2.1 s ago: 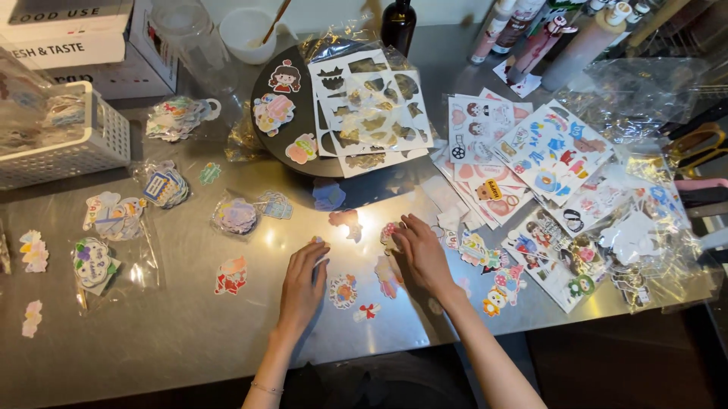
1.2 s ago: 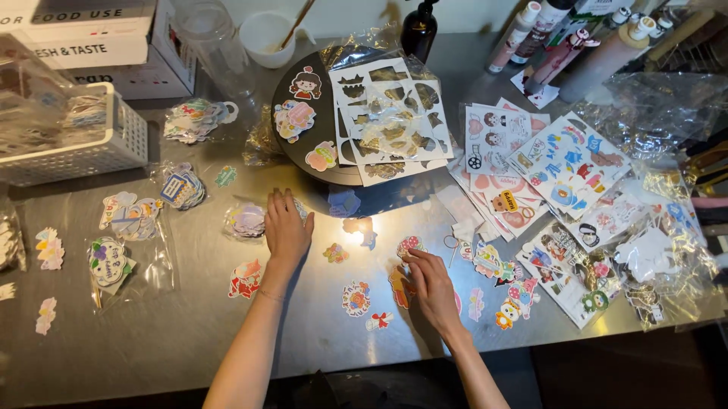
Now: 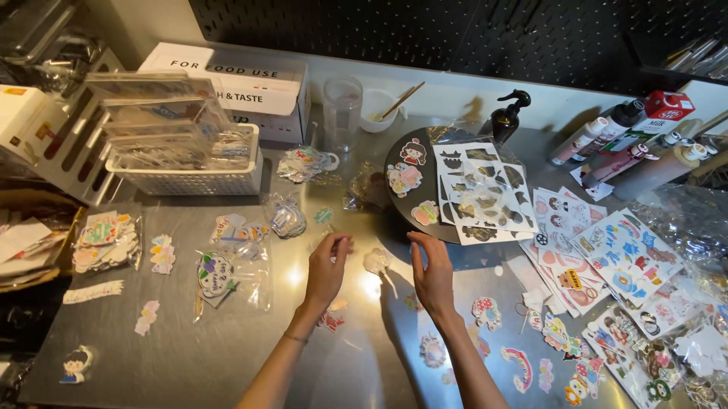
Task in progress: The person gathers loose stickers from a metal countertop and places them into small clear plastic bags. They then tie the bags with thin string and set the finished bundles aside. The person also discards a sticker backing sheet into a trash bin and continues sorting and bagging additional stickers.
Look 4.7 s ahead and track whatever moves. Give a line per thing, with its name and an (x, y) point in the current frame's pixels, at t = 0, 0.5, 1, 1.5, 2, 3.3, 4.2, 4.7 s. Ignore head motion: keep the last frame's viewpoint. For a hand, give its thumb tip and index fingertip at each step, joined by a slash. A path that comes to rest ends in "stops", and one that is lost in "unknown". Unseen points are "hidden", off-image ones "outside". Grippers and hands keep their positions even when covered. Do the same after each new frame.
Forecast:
stack of used white sticker backing sheets: (486, 193) (486, 193) (486, 193) (486, 193) (478, 193) outside outside outside
left hand: (347, 241)/(351, 236) (300, 262)/(304, 249) (233, 267)/(242, 259) (335, 264)/(340, 254) (462, 191)/(446, 172) (633, 390)/(634, 387) outside outside
right hand: (414, 246)/(407, 238) (352, 214)/(374, 173) (349, 205)/(361, 162) (522, 218)/(543, 218) (496, 202)/(521, 198) outside outside outside

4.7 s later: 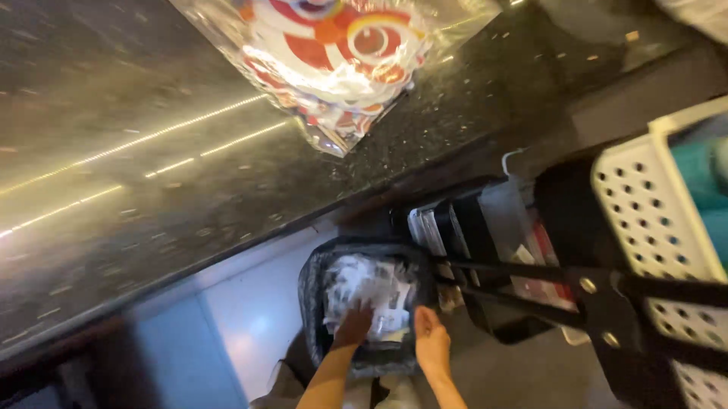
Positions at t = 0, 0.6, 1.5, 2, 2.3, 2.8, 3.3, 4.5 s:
left hand: (370, 317)/(376, 305) (399, 322)/(393, 311) outside unknown
right hand: (422, 314)/(416, 313) (423, 323)/(408, 318) (52, 349)/(74, 345) outside outside outside unknown

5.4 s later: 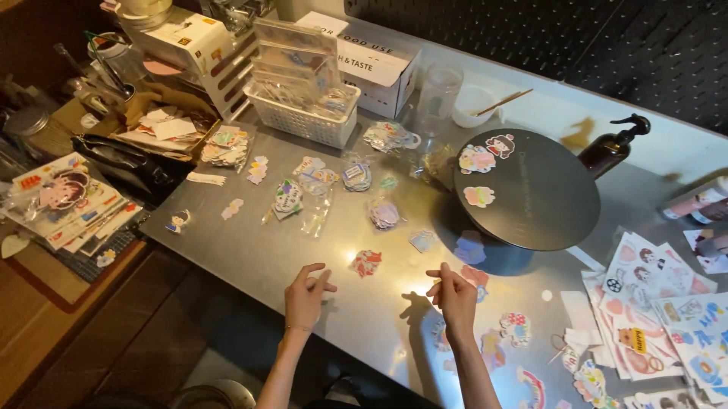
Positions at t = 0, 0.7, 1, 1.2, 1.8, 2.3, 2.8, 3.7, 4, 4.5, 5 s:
clear bag of colorful stickers with green label: (384, 136) (384, 136) (384, 136) (384, 136) (386, 137) (396, 135) (266, 158) (237, 160) (239, 133) (247, 117) (246, 121)
left hand: (330, 276)/(325, 267) (270, 223)/(267, 216) (237, 192)/(225, 177) (232, 158)/(219, 139) (234, 170)/(232, 147) (229, 166)/(222, 139) (261, 173)/(273, 169) (206, 149)/(210, 143) (237, 145)/(223, 137) (243, 119)/(222, 108) (228, 121)/(212, 105)
right hand: (445, 266)/(430, 274) (401, 245)/(395, 240) (409, 229)/(403, 227) (388, 219)/(384, 217) (399, 142)/(401, 173) (417, 150)/(414, 157) (282, 164)/(286, 168) (239, 159)/(265, 152) (238, 135)/(263, 137) (321, 133)/(317, 141) (403, 158)/(406, 154)

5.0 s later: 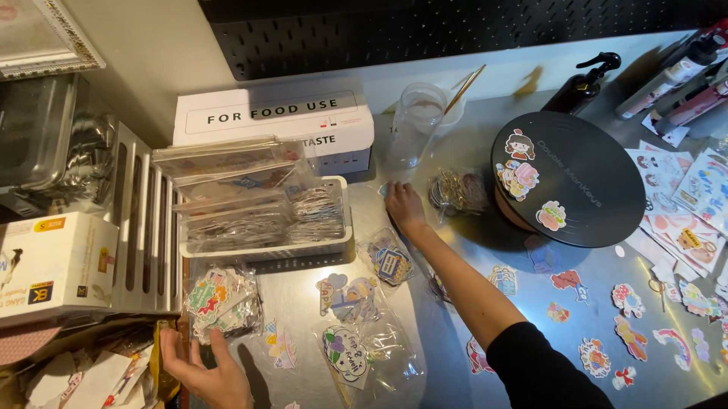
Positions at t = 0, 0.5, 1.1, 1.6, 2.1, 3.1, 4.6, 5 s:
clear bag of blue stickers: (389, 260) (389, 260) (389, 260) (389, 260) (377, 245) (676, 340) (633, 341) (625, 372)
blue ring-shaped sticker: (392, 189) (408, 239) (455, 407) (582, 336) (587, 303) (535, 369) stops
left hand: (213, 334)/(171, 334) (303, 360)/(300, 340) (452, 388)/(457, 379) (508, 327)/(498, 312) (394, 250)/(353, 253) (655, 355)/(620, 296) (596, 346)/(564, 313) (591, 370)/(553, 328)
right hand: (393, 195)/(393, 189) (417, 247)/(413, 238) outside (630, 360)/(618, 348) (640, 316)/(635, 294) (705, 298)/(697, 287) (668, 312)/(653, 297) (682, 350)/(632, 339)

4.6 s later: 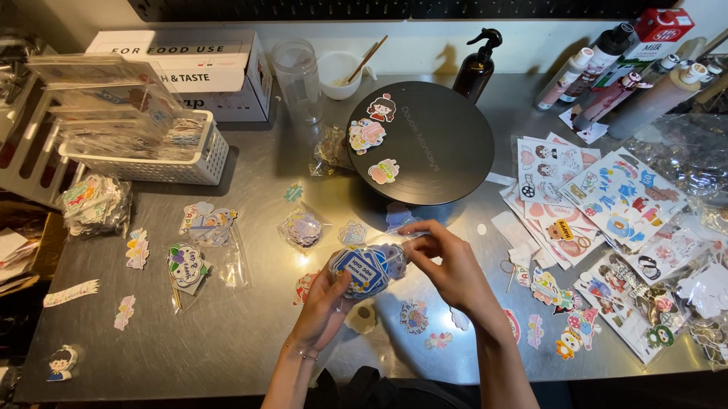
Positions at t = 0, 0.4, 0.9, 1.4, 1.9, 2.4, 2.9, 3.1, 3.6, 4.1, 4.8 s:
clear bag of blue stickers: (367, 269) (335, 286) (261, 297) (222, 339) (187, 345) (172, 318) (273, 171) (258, 160) stops
clear bag of purple-flower lettered toppers: (191, 266) (191, 266) (191, 266) (191, 266) (191, 266) (191, 266) (178, 262) (186, 268) (194, 314) (206, 321) (206, 321)
white banner strip sticker: (72, 293) (72, 293) (72, 293) (72, 293) (72, 293) (72, 293) (72, 293) (72, 293) (72, 293) (84, 290) (134, 312)
left hand: (349, 275)/(355, 252) (328, 289)/(334, 261) (253, 302)/(272, 282) (235, 285)/(247, 279) (185, 289)/(215, 294) (183, 299)/(186, 287) (149, 272)/(152, 258) (189, 286)/(168, 261) (195, 343)/(174, 307) (94, 297)/(60, 267) (136, 314)/(134, 315)
right hand: (406, 249)/(400, 236) (376, 270)/(356, 262) (276, 278)/(287, 246) (253, 289)/(245, 272) (208, 316)/(180, 314) (198, 307)/(219, 280) (284, 175)/(297, 175) (271, 171)/(287, 173) (242, 313)/(263, 285) (266, 310)/(274, 289) (262, 325)/(275, 302)

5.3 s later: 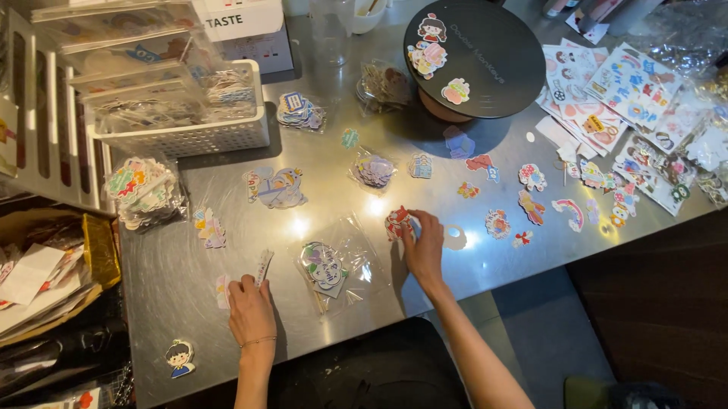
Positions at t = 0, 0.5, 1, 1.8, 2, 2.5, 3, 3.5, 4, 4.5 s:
blue ring-shaped sticker: (454, 237) (448, 234) (534, 217) (518, 140) stops
yellow cartoon animal sticker: (620, 214) (620, 214) (620, 214) (620, 214) (620, 214) (620, 214) (620, 214) (615, 214) (605, 216) (618, 212)
left hand: (267, 283)/(253, 283) (375, 241)/(366, 226) (502, 222)/(501, 215) (520, 191)/(505, 171) (519, 194)/(508, 174) (519, 184)/(517, 161) (540, 181)/(536, 165) (590, 266)/(607, 239) (587, 278)/(615, 238) (577, 210)/(578, 205)
right hand: (404, 225)/(408, 210) (449, 244)/(452, 224) (539, 222)/(542, 214) (599, 187)/(588, 184) (618, 193)/(610, 187) (573, 185)/(588, 166) (618, 167)/(624, 159) (624, 211)/(633, 209) (618, 214)/(622, 212) (622, 206)/(621, 203)

